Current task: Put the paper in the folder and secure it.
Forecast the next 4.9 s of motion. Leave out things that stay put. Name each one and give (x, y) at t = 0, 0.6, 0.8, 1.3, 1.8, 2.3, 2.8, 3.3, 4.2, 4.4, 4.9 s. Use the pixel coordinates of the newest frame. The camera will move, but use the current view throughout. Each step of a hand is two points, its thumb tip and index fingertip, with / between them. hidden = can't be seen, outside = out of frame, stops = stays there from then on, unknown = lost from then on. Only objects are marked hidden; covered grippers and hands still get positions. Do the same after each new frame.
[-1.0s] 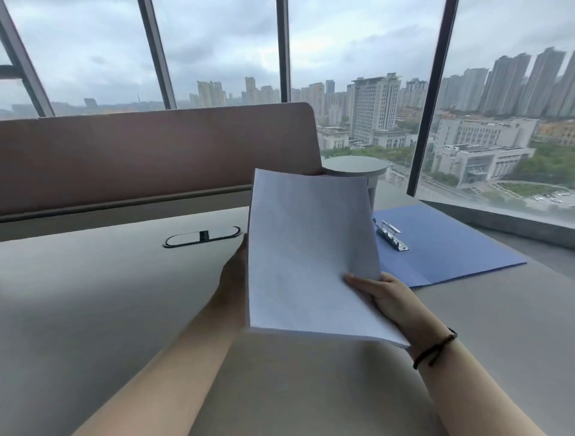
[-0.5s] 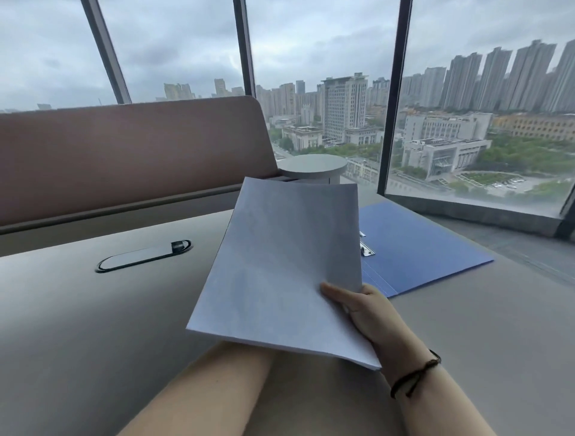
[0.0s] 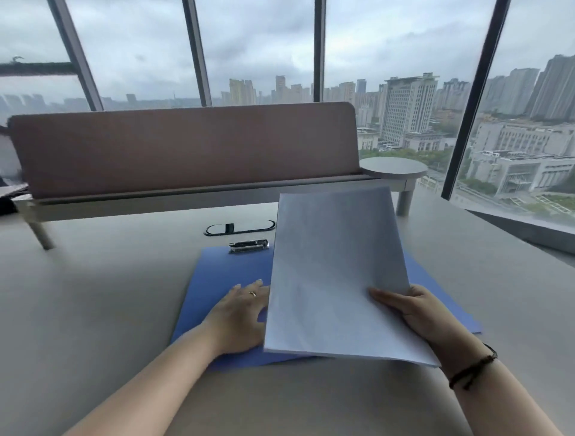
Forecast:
stack of white paper: (340, 271) (255, 308) (261, 311) (257, 312) (253, 320) (252, 333) (253, 332) (249, 331) (252, 329) (254, 321) (252, 332)
blue folder: (265, 301) (161, 350) stops
left hand: (277, 313)/(277, 286) (125, 339)/(129, 342) (142, 321)/(141, 319) (183, 299)/(189, 283) (181, 300)/(190, 280) (184, 306)/(190, 284) (184, 305)/(188, 297) (181, 301)/(182, 299) (185, 295)/(191, 302) (184, 292)/(191, 300) (186, 299)/(190, 297)
right hand: (369, 291)/(363, 300) (298, 319)/(298, 324) (304, 320)/(305, 324) (297, 319)/(298, 323) (295, 322)/(294, 327) (295, 329)/(292, 328) (327, 311)/(332, 330) (323, 315)/(328, 334) (316, 319)/(305, 302) (315, 319)/(303, 301) (316, 325)/(299, 307)

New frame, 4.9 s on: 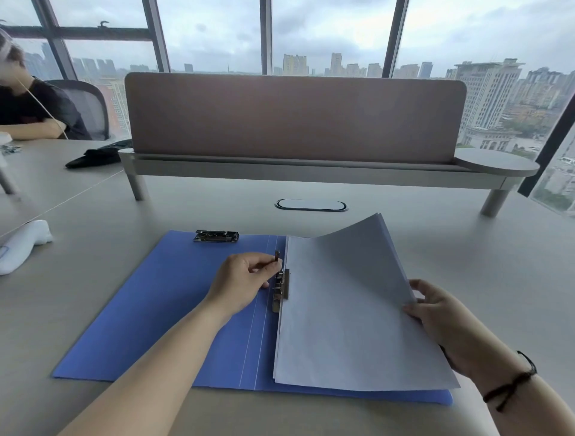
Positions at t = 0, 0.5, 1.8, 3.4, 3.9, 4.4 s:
blue folder: (264, 306) (264, 306) (264, 306) (266, 300) (312, 300) (360, 301)
left hand: (277, 264)/(281, 263) (273, 277)/(276, 266) (262, 305)/(276, 292) (195, 253)/(175, 243) unknown
right hand: (407, 313)/(389, 293) (390, 291)/(407, 287) (356, 306)/(375, 276) (297, 337)/(303, 297) unknown

